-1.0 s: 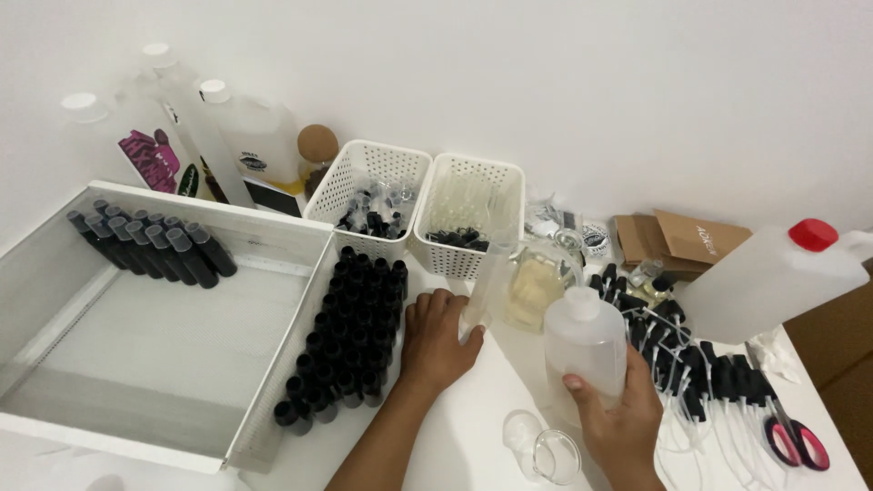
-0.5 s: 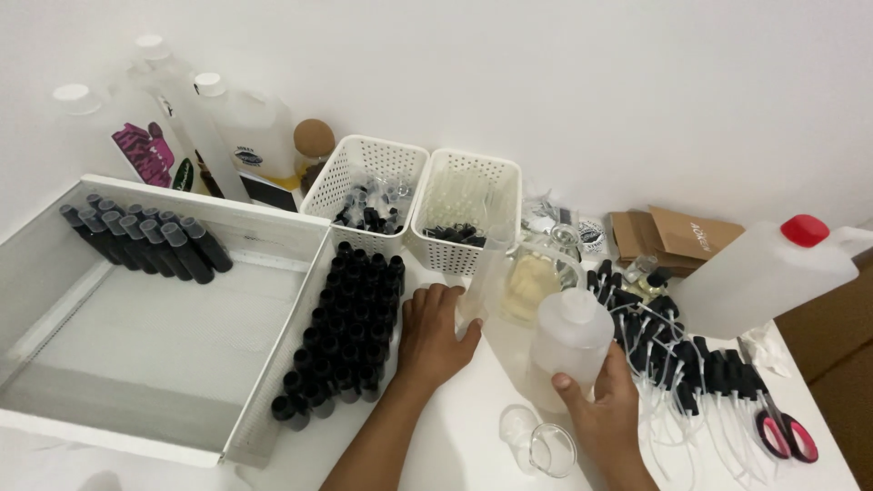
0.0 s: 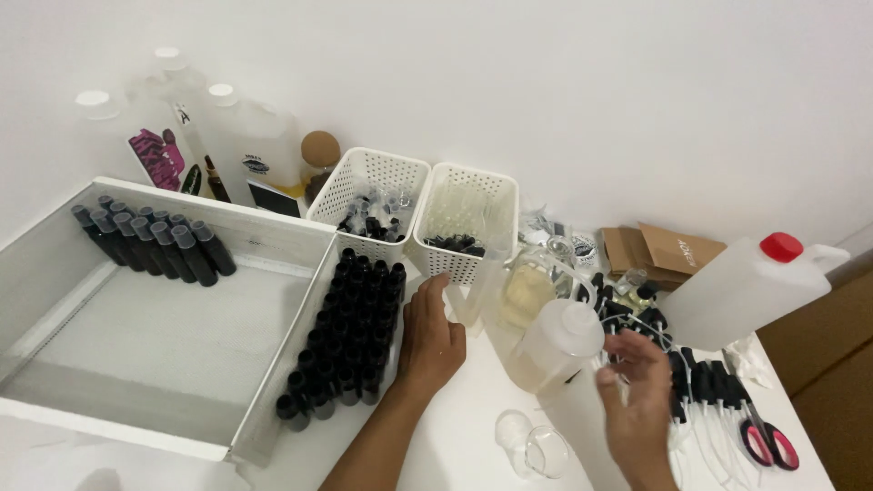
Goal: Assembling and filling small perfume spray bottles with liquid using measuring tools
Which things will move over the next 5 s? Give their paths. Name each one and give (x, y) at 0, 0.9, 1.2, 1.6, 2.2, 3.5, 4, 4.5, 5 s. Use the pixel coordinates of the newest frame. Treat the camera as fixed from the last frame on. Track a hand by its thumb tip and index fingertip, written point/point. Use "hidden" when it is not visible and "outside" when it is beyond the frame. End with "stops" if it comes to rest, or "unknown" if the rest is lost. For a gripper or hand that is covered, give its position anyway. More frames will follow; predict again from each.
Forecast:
small glass beaker: (540, 453) (535, 373) (514, 295) (431, 238) (403, 225) (427, 231) (434, 236) stops
clear graduated cylinder: (479, 291) (479, 291) (479, 291) (479, 291) (498, 245) (547, 195) stops
left hand: (449, 327)/(447, 277) (467, 303)/(445, 335) (520, 356)/(496, 269) (451, 256)/(414, 208) (426, 240)/(389, 201) (444, 251)/(416, 206) (449, 254)/(424, 209) stops
right hand: (604, 367)/(624, 335) (514, 393)/(536, 339) (498, 316)/(534, 257) (495, 255)/(516, 202) (505, 214)/(525, 205) (489, 187)/(479, 161) (482, 199)/(471, 180) stops

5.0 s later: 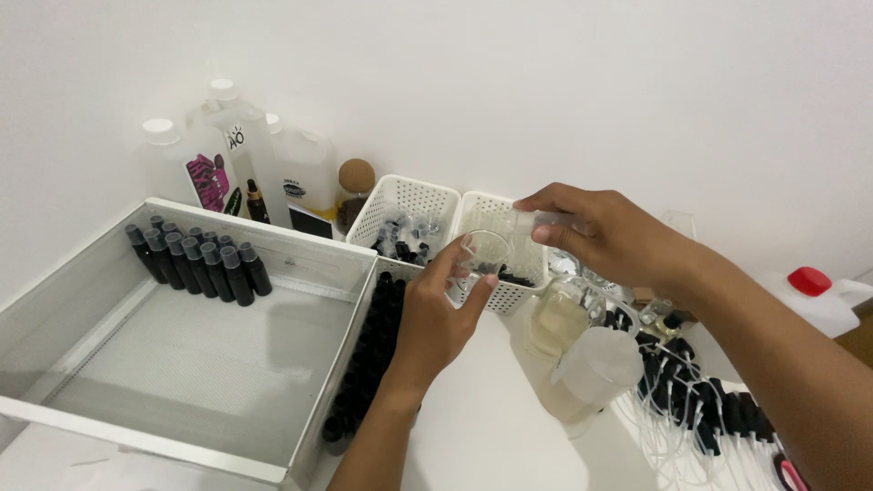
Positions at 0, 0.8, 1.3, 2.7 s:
right hand: (530, 232)/(518, 214) (533, 229)/(522, 208) (534, 225)/(523, 206) (543, 218)/(524, 197)

